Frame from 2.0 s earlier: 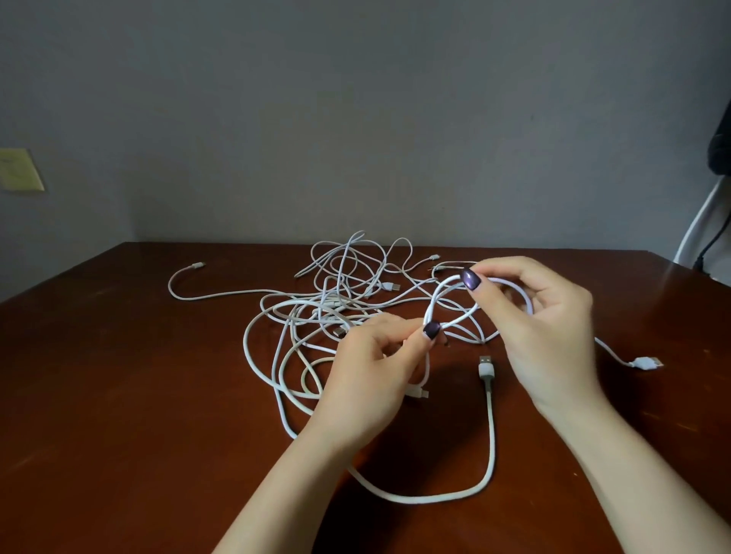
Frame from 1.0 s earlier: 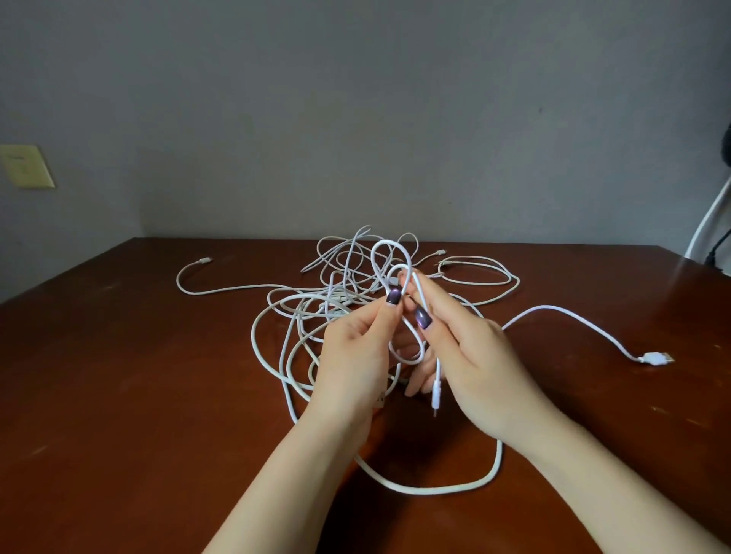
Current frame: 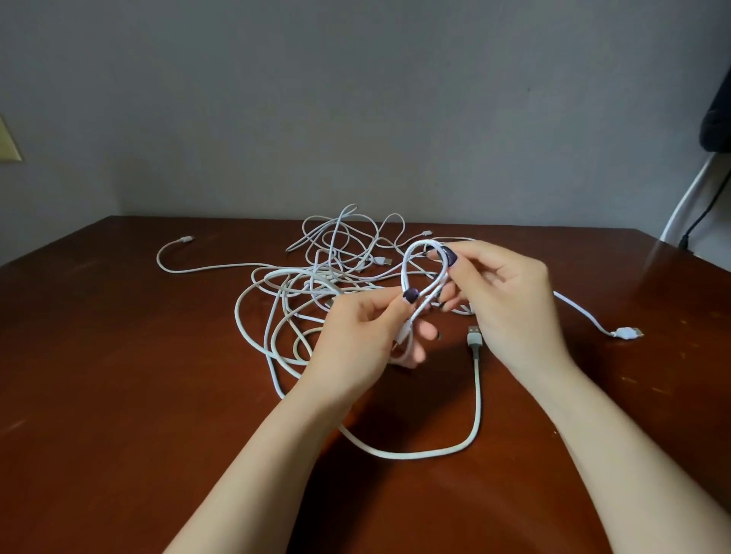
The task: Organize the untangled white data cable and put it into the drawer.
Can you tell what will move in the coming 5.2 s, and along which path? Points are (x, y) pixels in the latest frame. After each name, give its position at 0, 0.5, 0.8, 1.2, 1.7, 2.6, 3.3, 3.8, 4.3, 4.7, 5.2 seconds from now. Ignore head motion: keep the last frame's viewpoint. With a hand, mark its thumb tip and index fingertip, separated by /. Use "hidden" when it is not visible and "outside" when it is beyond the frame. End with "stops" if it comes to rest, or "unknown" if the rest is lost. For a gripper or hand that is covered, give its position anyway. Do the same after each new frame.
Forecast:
white data cable: (420, 288) (426, 285) (445, 289) (441, 285) (419, 297) (442, 287) (442, 279) (421, 283) (440, 281) (410, 288) (407, 288)
left hand: (405, 292)/(434, 324) (416, 285)/(419, 328) (439, 298)/(421, 352) (420, 281)/(440, 290) (392, 279)/(383, 287) (404, 305)/(426, 283) (402, 274)/(430, 288) (372, 252)/(392, 269) (407, 277)/(420, 282) (381, 260)/(393, 277) (384, 261)/(397, 268)
right hand: (447, 256)/(429, 252) (422, 265)/(416, 254) (420, 265)/(423, 283) (442, 250)/(448, 280) (433, 265)/(421, 266) (453, 253)/(447, 261) (446, 245)/(449, 264) (428, 255)/(428, 271) (443, 246)/(443, 248) (416, 276)/(429, 275) (407, 283)/(426, 269)

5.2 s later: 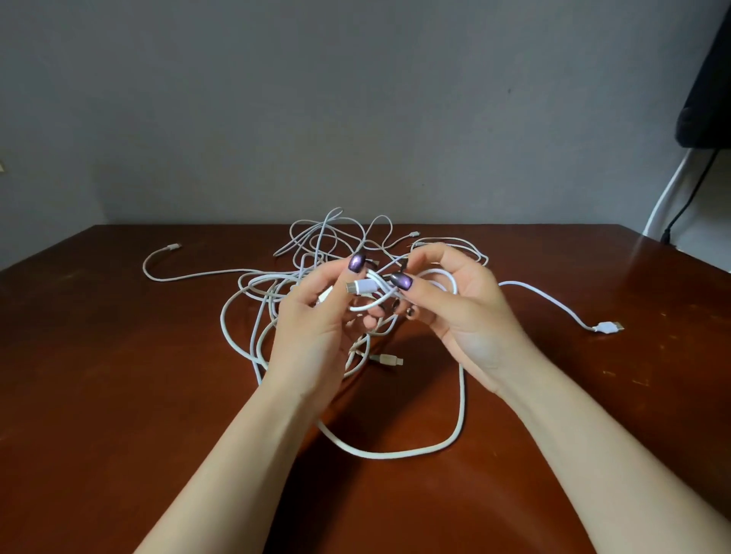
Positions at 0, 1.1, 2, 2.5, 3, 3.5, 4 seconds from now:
white data cable: (386, 290) (387, 295) (385, 309) (366, 305) (381, 313) (186, 459) outside
left hand: (363, 264)/(376, 271) (392, 317)/(390, 276) (366, 332)/(391, 269) (328, 324)/(354, 279) (366, 348)/(387, 320) (145, 510)/(154, 533) outside
right hand: (386, 286)/(404, 271) (386, 277)/(406, 261) (396, 293)/(392, 278) (385, 279)/(370, 300) (400, 270)/(392, 275) (215, 386)/(211, 399) outside

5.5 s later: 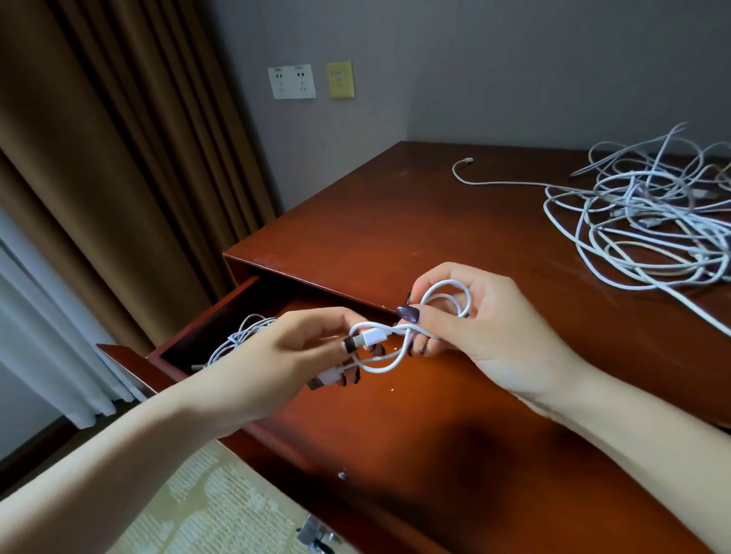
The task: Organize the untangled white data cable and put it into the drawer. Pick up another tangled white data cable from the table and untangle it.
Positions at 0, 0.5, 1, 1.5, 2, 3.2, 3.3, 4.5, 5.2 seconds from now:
white data cable: (404, 331) (343, 350) (280, 339) (244, 360) (243, 366) (254, 361) (256, 359) (257, 358) hidden
left hand: (374, 340)/(384, 357) (328, 364)/(339, 380) (272, 345)/(274, 340) (221, 359)/(240, 359) (223, 363)/(239, 372) (227, 371)/(220, 381) (225, 376)/(212, 388) (314, 294)/(331, 293) (639, 207)/(656, 209)
right hand: (396, 309)/(403, 304) (346, 323)/(355, 327) (300, 332)/(309, 336) (254, 348)/(265, 342) (254, 345)/(269, 340) (262, 417)/(236, 368) (266, 414)/(236, 367) (330, 322)/(297, 313) outside/(705, 182)

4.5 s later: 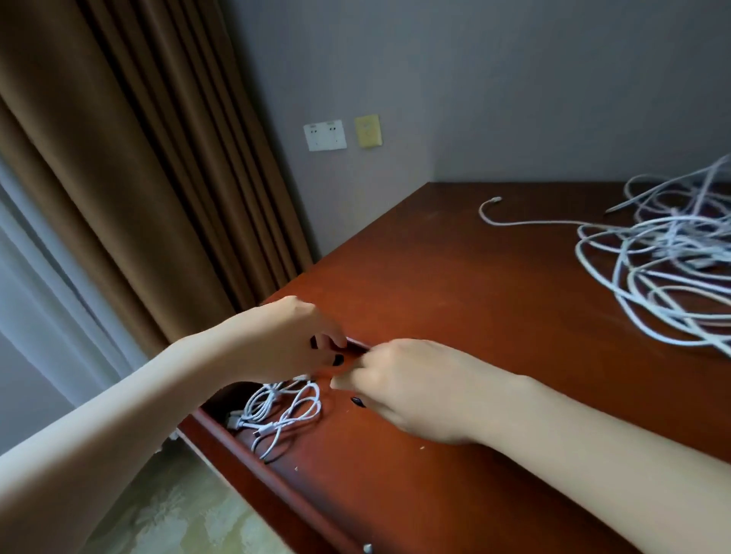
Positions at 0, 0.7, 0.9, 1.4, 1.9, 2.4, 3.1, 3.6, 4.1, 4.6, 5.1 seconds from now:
tangle of white cables: (674, 251) (674, 251) (674, 251) (674, 251) (674, 251) (674, 251) (674, 251) (674, 251) (674, 251) outside outside
left hand: (340, 349)/(357, 347) (676, 257)/(696, 257) (714, 224)/(720, 192) outside outside outside outside (689, 165)/(700, 168) outside outside outside
right hand: (354, 381)/(323, 370) outside outside outside outside outside outside outside outside outside outside

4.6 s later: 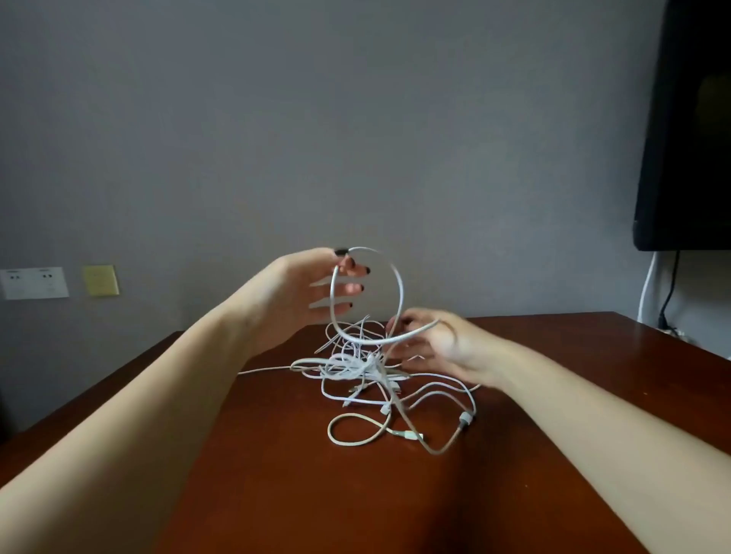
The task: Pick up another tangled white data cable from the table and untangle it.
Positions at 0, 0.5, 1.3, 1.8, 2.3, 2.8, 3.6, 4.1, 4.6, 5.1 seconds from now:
flat white data cable: (363, 291) (352, 266) (295, 236) (263, 191) (248, 235) (259, 285) (248, 339) (224, 255) (250, 153) (281, 199)
tangle of white cables: (365, 371) (366, 369) (366, 369) (341, 374) (342, 376) (352, 392) (363, 403) stops
left hand: (353, 263)/(360, 269) (370, 316)/(361, 276) (310, 245)/(316, 249) (267, 177)/(275, 183) (250, 227)/(259, 237) (256, 278)/(259, 291) (239, 351)/(237, 334) (204, 245)/(182, 255) (238, 119)/(230, 134) (261, 189)/(255, 196)
right hand: (402, 331)/(385, 332) (405, 274)/(356, 253) (362, 295)/(328, 288) (302, 309)/(280, 296) (280, 316)/(264, 297) (254, 375)/(257, 364) (271, 351)/(275, 358) (294, 293)/(285, 281) (298, 228)/(288, 226) (354, 260)/(347, 279)

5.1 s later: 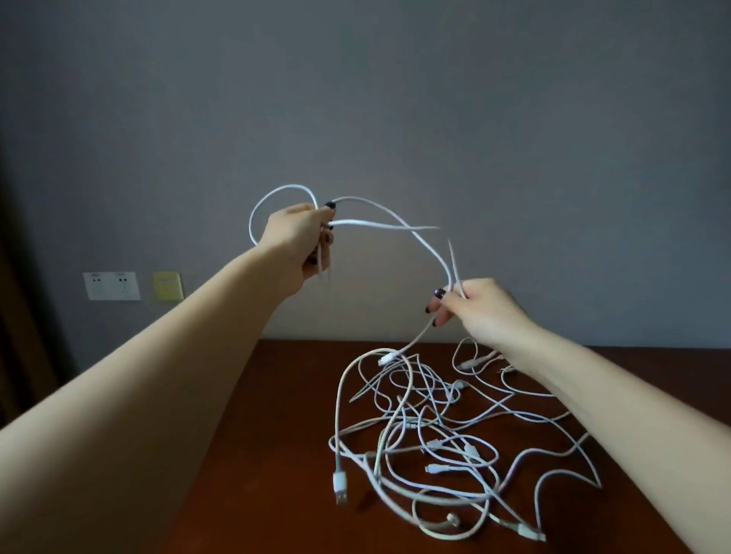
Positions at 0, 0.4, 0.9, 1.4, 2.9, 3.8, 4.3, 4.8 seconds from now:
flat white data cable: (356, 223) (394, 265) (458, 368) (515, 371) (457, 368) (469, 348) (460, 353) (457, 317)
left hand: (334, 211)/(329, 221) (374, 249)/(372, 263) (431, 344)/(439, 362) (469, 362)/(459, 397) (415, 357)/(385, 336) (465, 394)/(483, 394) (508, 399)/(526, 418) (467, 383)/(483, 385)
right hand: (436, 294)/(430, 319) (465, 317)/(454, 331) (544, 383)/(549, 339) (604, 385)/(610, 338) (506, 423)/(483, 412) (500, 430)/(481, 398) (503, 433)/(487, 416) (556, 387)/(531, 379)

